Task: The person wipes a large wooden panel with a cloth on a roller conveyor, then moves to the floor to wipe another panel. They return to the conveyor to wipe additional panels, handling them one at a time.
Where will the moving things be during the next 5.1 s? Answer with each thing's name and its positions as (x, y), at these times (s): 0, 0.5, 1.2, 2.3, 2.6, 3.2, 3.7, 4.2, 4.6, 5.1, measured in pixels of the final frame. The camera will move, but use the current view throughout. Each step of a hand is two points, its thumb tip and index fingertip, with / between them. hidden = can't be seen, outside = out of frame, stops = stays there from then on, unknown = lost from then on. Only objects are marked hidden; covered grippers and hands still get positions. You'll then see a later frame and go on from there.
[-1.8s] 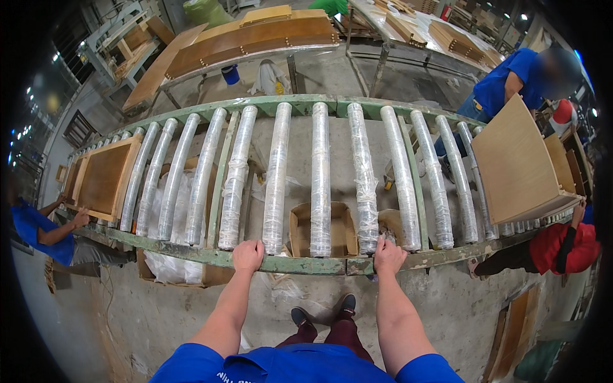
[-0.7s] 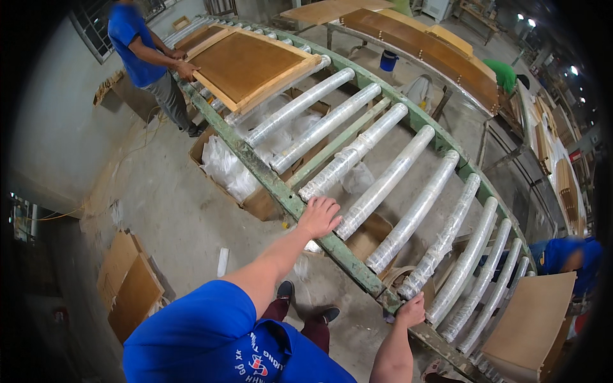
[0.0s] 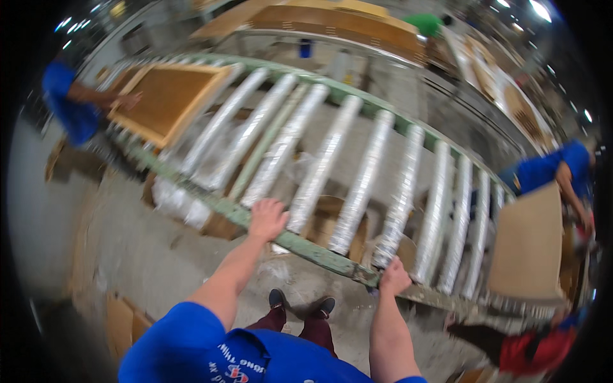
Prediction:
left hand: (287, 215)/(283, 204) (285, 214)/(282, 204) (287, 216)/(281, 214) (285, 214)/(278, 217) stops

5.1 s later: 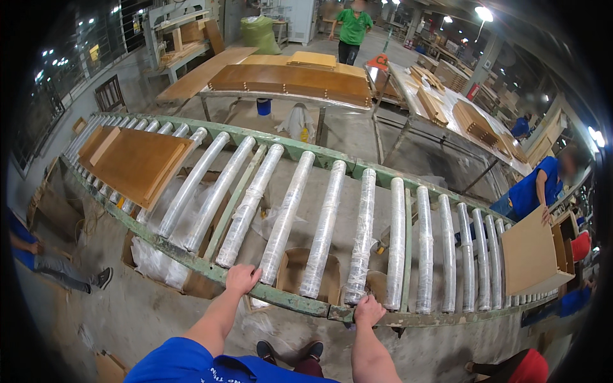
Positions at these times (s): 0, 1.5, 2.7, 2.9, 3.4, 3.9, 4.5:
large brown wooden panel with cleats: (130, 161) (130, 161) (320, 222) (372, 240) (363, 236) (408, 252) (393, 240)
left hand: (261, 270)/(253, 274) (263, 269)/(259, 257) (334, 266)/(332, 246) (367, 277)/(371, 255) (357, 267)/(359, 249) (390, 275)/(396, 262) (388, 270)/(390, 253)
right hand: (368, 296)/(367, 300) (370, 295)/(370, 299) (363, 299)/(372, 291) (382, 308)/(389, 300) (407, 344)/(410, 340) (410, 356)/(409, 353) (421, 328)/(419, 327)

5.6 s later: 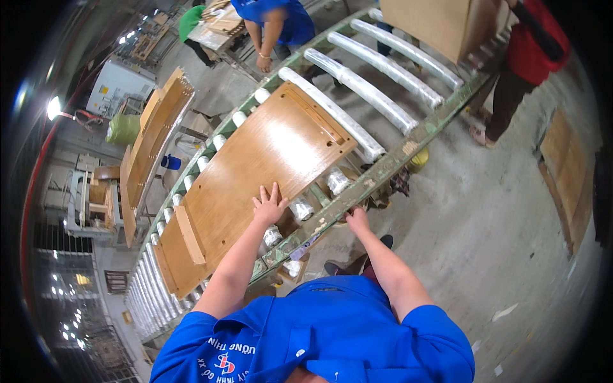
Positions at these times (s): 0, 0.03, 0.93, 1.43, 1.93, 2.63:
large brown wooden panel with cleats: (241, 179) (238, 180) (214, 218) (214, 218) (216, 217) (203, 236)
small pink cloth: hidden hidden (337, 225) (327, 205) (333, 173) (238, 191)
left hand: (285, 200)/(273, 184) (287, 202)/(274, 185) (265, 251)/(268, 248) (255, 240)/(261, 239) (248, 235)/(256, 235) (322, 304)/(322, 303)
right hand: (342, 212)/(345, 209) (343, 212)/(346, 209) (338, 214)/(327, 213) (325, 192)/(310, 200) (331, 164)/(318, 172) (234, 185)/(227, 200)

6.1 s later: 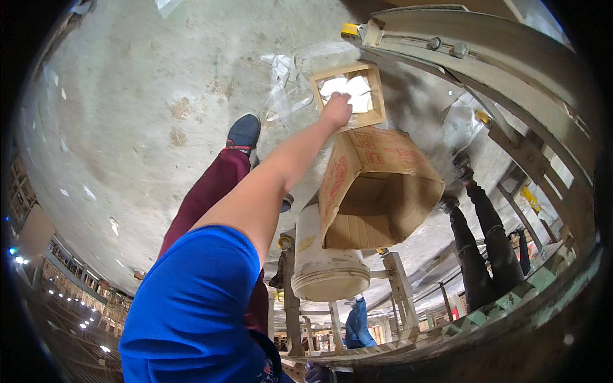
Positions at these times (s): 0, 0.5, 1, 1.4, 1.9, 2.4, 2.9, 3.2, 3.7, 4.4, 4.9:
small pink cloth: hidden hidden hidden outside outside outside outside outside (375, 382) outside outside
white folded pad: (351, 94) (351, 103) (267, 253) (298, 361) outside outside outside outside outside (200, 334) (72, 260)
left hand: (349, 105)/(351, 94) (360, 112)/(364, 95) (271, 275)/(285, 248) (293, 375)/(321, 352) outside outside outside outside outside (231, 350)/(219, 332) (86, 279)/(83, 253)

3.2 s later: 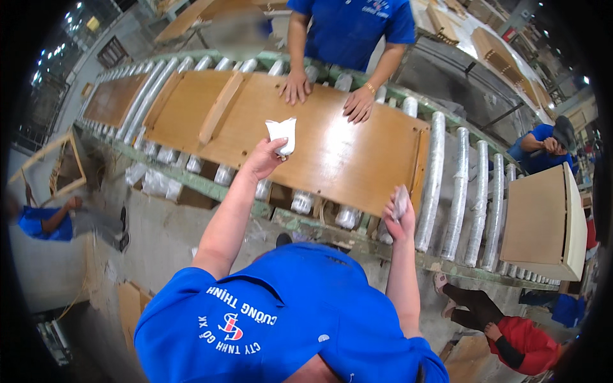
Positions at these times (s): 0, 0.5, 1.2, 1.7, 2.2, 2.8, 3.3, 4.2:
small pink cloth: (400, 202) (347, 175) (334, 175) stops
white folded pad: (282, 135) (225, 236) (258, 281) (216, 309) hidden hidden hidden (220, 249)
left hand: (285, 138)/(286, 132) (223, 226)/(227, 225) (262, 269)/(264, 274) (216, 299)/(218, 303) (185, 296)/(190, 302) (194, 302)/(194, 305) (190, 294)/(189, 296) (219, 242)/(227, 242)
right hand: (406, 193)/(397, 188) (365, 166)/(360, 168) (346, 279)/(349, 276) (264, 240)/(267, 235) (249, 208)/(254, 204) (248, 210)/(254, 200) (245, 210)/(248, 208) (257, 215)/(259, 212)

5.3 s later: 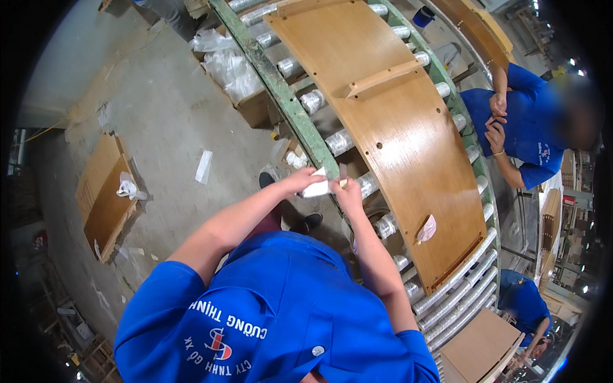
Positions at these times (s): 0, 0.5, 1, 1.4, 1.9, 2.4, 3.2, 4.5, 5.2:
white folded pad: (316, 185) (318, 180) (318, 182) (316, 181) (316, 181) (315, 180) (316, 180) (310, 178) (306, 178)
pale utility knife: (342, 182) (341, 183) (331, 178) (328, 177) (328, 177) (329, 181) (337, 190) (342, 197) (325, 183)
left hand: (325, 179)/(325, 181) (325, 172)/(318, 174) (324, 168)/(324, 176) (322, 167)/(323, 176) (320, 166)/(324, 175) (319, 165)/(322, 174) (324, 162)/(324, 173) (325, 169)/(312, 178) (321, 170)/(316, 176)
right hand: (331, 183)/(334, 184) (339, 181)/(343, 177) (332, 185)/(334, 170) (330, 185)/(330, 171) (330, 184)/(330, 170) (332, 189)/(331, 176) (342, 204)/(340, 188) (340, 201)/(346, 181) (333, 192)/(328, 176)

